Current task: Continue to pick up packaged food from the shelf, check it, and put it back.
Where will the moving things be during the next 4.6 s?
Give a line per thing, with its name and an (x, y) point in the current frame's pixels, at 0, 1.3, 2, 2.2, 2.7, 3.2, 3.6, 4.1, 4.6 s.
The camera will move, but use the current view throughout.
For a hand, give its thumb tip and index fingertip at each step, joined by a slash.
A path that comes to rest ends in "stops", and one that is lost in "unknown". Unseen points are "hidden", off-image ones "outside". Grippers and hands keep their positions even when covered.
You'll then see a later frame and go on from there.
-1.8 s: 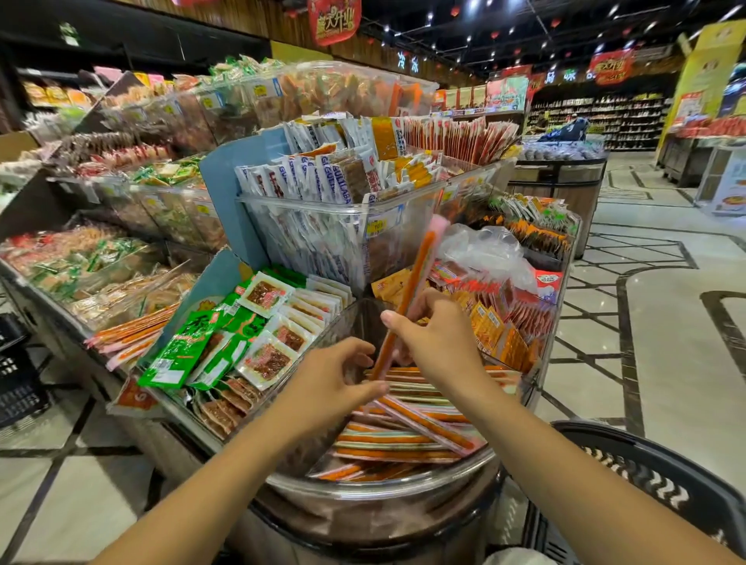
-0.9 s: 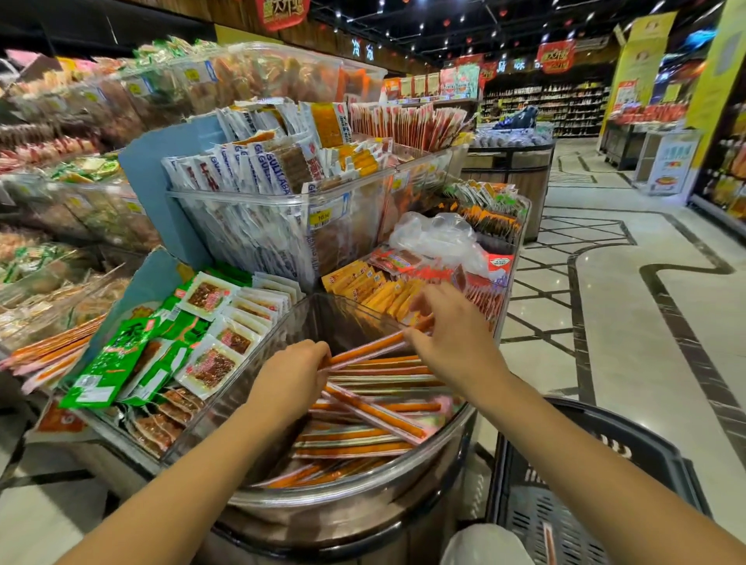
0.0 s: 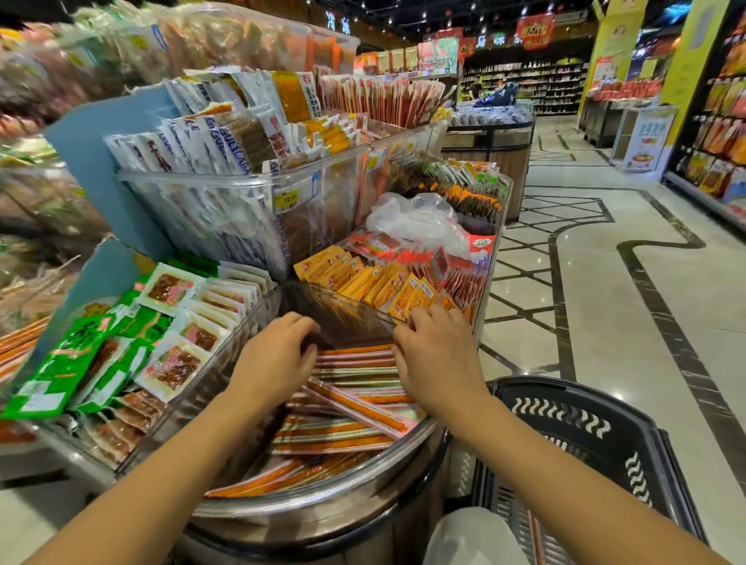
orange snack stick in pink wrapper: hidden (226, 480) (251, 449) (235, 412) (254, 391) (278, 374) (283, 360) (263, 334) (226, 350)
left hand: (316, 347)/(321, 330) (230, 342)/(218, 322) (230, 341)/(220, 320) (230, 342)/(220, 322) (243, 345)/(236, 340) (293, 413)/(282, 417) (292, 425)/(287, 418) (248, 428)/(238, 439) (160, 350)/(162, 342)
right hand: (399, 348)/(405, 347) (245, 491)/(239, 469) (221, 439)/(244, 422) (256, 373)/(271, 358) (324, 268)/(305, 290) (321, 290)/(319, 282) (294, 347)/(298, 352) (290, 328)/(310, 333) (249, 351)/(255, 342)

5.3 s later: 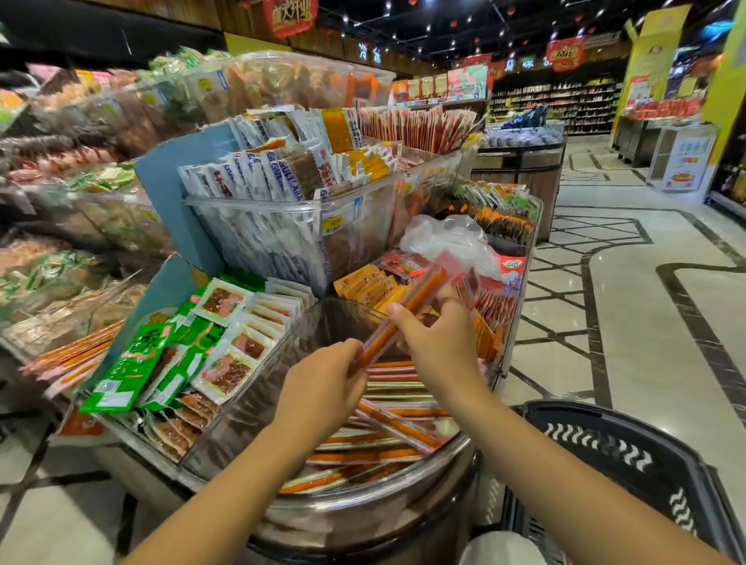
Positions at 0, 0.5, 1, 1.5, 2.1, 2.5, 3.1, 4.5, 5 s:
orange snack stick in pink wrapper: (400, 317) (403, 355) (406, 360) (377, 366) (377, 366) (377, 366) hidden hidden hidden
orange snack stick in pale yellow wrapper: hidden hidden hidden hidden (277, 487) (270, 480) (312, 405) (339, 331) (348, 338)
left hand: (370, 367)/(367, 356) (359, 367)/(360, 365) (367, 366)/(368, 351) (266, 359)/(260, 340) (268, 359)/(262, 350) (267, 358)/(264, 348) (271, 358)/(267, 351) (330, 423)/(323, 426) (293, 384)/(297, 381)
right hand: (394, 302)/(407, 309) (434, 356)/(427, 352) (431, 358)/(430, 358) (404, 367)/(406, 359) (288, 491)/(286, 479) (274, 491)/(274, 478) (334, 316)/(335, 347) (350, 340)/(378, 348) (346, 347)/(344, 344)

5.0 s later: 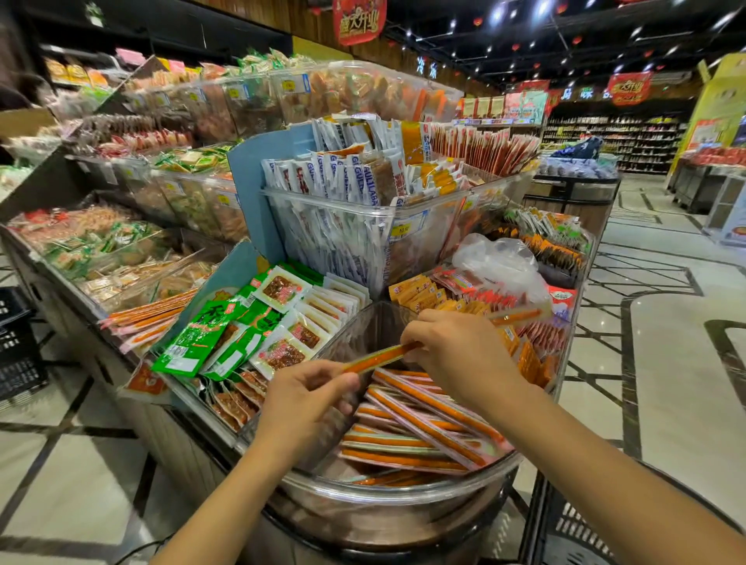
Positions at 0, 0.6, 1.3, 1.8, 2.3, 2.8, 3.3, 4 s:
orange snack stick in pale yellow wrapper: (425, 343) (445, 304) (457, 367) (463, 373) (450, 372) stops
orange snack stick in green wrapper: hidden hidden hidden hidden hidden hidden (338, 494) (368, 446)
left hand: (352, 378)/(356, 375) (430, 389)/(418, 358) (391, 379)/(382, 377) (398, 370)/(401, 369) (376, 358)/(383, 344) (332, 351)/(321, 335) stops
right hand: (406, 351)/(404, 348) (430, 297)/(448, 314) (478, 344)/(476, 327) (481, 385)/(479, 383) (468, 385)/(473, 383) (356, 453)/(347, 441) (351, 502)/(325, 476) (329, 445)/(333, 414)

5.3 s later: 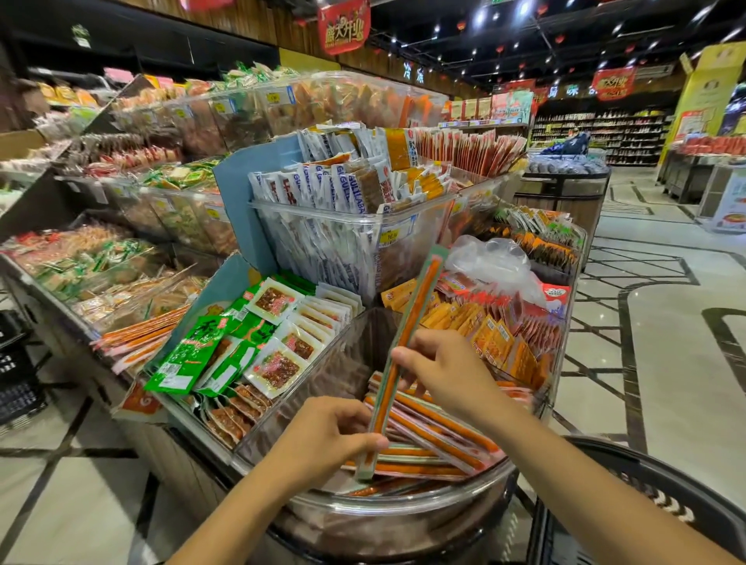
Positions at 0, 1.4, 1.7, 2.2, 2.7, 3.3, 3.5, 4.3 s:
orange snack stick in green wrapper: (401, 355) (452, 346) (479, 372) (481, 365) (460, 376) (441, 379) stops
left hand: (388, 442)/(386, 437) (396, 401)/(402, 399) (436, 394)/(436, 381) (412, 402)/(415, 385) (406, 379)/(411, 364) (392, 365)/(398, 352) (337, 349)/(334, 332) (323, 362)/(317, 339)
right hand: (395, 350)/(400, 365) (448, 315)/(464, 332) (478, 325)/(490, 340) (504, 322)/(507, 308) (478, 393)/(481, 389) (476, 400)/(477, 392) (433, 391)/(432, 385) (326, 505)/(314, 480)

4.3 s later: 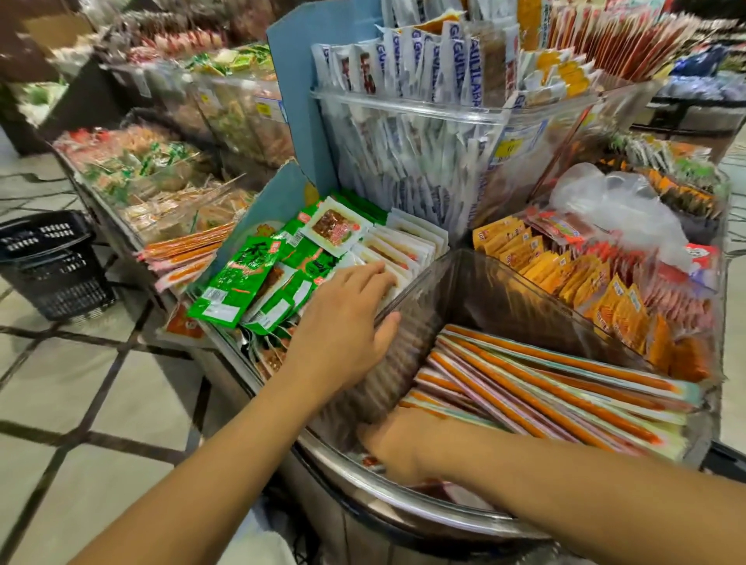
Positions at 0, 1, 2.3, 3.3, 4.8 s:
orange snack stick in green wrapper: hidden (456, 481) (580, 381) (590, 302) (564, 348)
left hand: (397, 312)/(387, 282) (399, 311)/(392, 279) (521, 377)/(514, 377) (485, 418)/(491, 401) (493, 351)/(501, 328)
right hand: (380, 465)/(367, 433) (394, 466)/(392, 458) (639, 218)/(627, 247) (586, 294)/(606, 328) (620, 331)/(619, 315)

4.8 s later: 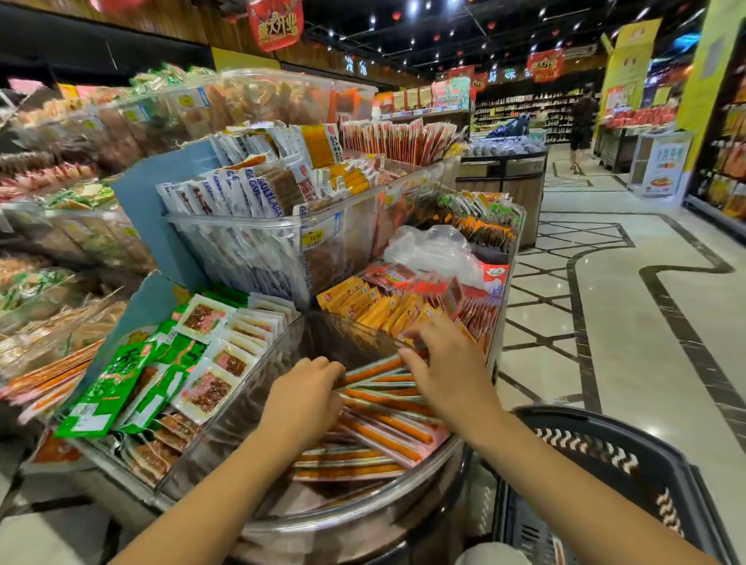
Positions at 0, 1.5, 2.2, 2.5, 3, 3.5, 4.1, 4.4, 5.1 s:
orange snack stick in green wrapper: (375, 368) (391, 376) (391, 376) (391, 376) (391, 376) hidden hidden hidden hidden
orange snack stick in pink wrapper: hidden (320, 506) (289, 523) (286, 524) (320, 512) (311, 430) (335, 370) (332, 370) (325, 321)
left hand: (341, 386)/(348, 366) (261, 358)/(249, 339) (261, 358)/(250, 338) (259, 357)/(250, 337) (260, 357)/(249, 337) (263, 359)/(250, 337) (341, 422)/(340, 415) (329, 434)/(322, 445) (318, 438)/(324, 433)
right hand: (399, 346)/(400, 335) (289, 524)/(283, 496) (294, 523)/(281, 502) (290, 521)/(280, 504) (291, 528)/(281, 507) (281, 408)/(295, 391) (342, 261)/(327, 294) (322, 315)/(332, 322) (330, 337)/(355, 337)

